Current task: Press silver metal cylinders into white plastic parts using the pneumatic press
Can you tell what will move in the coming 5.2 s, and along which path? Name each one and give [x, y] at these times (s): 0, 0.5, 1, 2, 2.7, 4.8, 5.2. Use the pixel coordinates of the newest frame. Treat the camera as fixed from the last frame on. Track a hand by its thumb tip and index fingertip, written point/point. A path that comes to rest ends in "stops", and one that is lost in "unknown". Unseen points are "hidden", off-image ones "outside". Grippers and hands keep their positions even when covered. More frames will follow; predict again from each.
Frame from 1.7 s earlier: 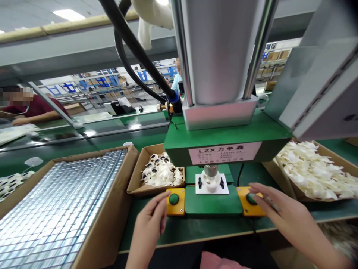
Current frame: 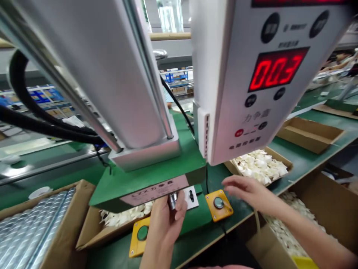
stack of silver metal cylinders: [173, 200] [177, 203] [158, 225] [137, 258] hidden [175, 204] [136, 233]
white plastic part: hidden hidden [243, 166] [186, 192] [187, 199] hidden hidden
left hand: [174, 184]/[174, 192] [178, 184]/[175, 194] [159, 201]/[165, 215] [135, 234]/[143, 228] [146, 248]/[150, 238] [177, 189]/[176, 201] [134, 221]/[140, 218]

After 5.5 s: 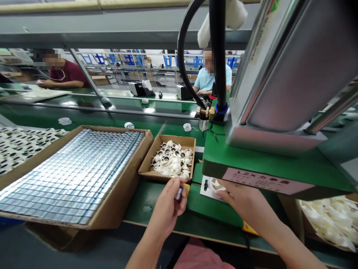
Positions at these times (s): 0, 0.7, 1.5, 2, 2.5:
stack of silver metal cylinders: [179, 194] [180, 195] [180, 197] [175, 204] hidden
white plastic part: [217, 185] [218, 186] [238, 197] [202, 179] hidden
left hand: [181, 179]/[186, 182] [176, 198]/[177, 194] [189, 193]/[187, 191] [175, 192]/[182, 198] [178, 193]/[181, 193]
right hand: [221, 192]/[216, 181] [261, 222]/[260, 205] [234, 186]/[234, 194] [198, 174]/[196, 179] [198, 187]/[193, 185]

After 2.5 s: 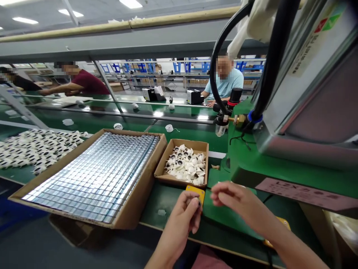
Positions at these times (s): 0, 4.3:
left hand: [197, 197]/[199, 198] [215, 190]/[215, 191]
right hand: [220, 192]/[212, 190] [243, 191]/[241, 199]

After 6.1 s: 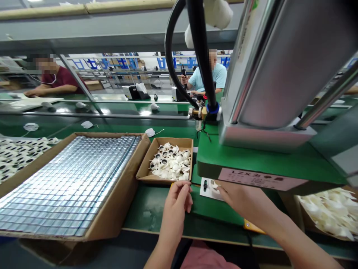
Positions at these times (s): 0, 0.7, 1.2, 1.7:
white plastic part: [215, 186] [217, 189] [217, 189] [224, 188]
left hand: [187, 185]/[189, 185] [178, 204]/[179, 196] [177, 205]/[179, 197] [176, 201]/[177, 191]
right hand: [226, 186]/[217, 182] [267, 234]/[261, 212] [262, 230]/[253, 214] [226, 184]/[218, 187]

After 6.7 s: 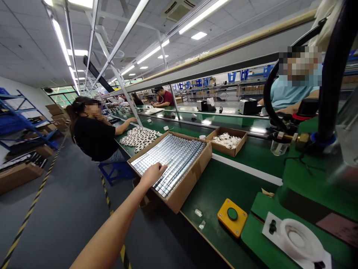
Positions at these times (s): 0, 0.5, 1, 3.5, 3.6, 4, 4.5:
stack of silver metal cylinders: hidden [151, 161] [210, 196] hidden [253, 229] [238, 224] [228, 217]
white plastic part: hidden hidden hidden hidden hidden [305, 232] [295, 223]
left hand: [167, 168]/[164, 169] [153, 152]/[159, 157] [204, 182]/[213, 172] unknown

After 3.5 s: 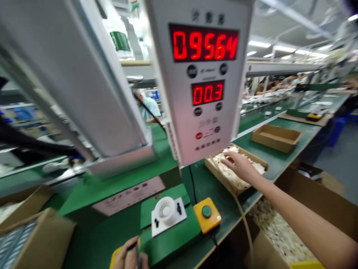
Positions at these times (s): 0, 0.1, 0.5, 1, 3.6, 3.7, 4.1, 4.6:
stack of silver metal cylinders: hidden [142, 263] outside outside [160, 230] [156, 236] outside outside
white plastic part: hidden [217, 171] [166, 211] [163, 211] hidden hidden hidden hidden
right hand: [224, 162]/[223, 158] [215, 177]/[214, 168] [165, 214]/[160, 211] [165, 216]/[161, 206] unknown

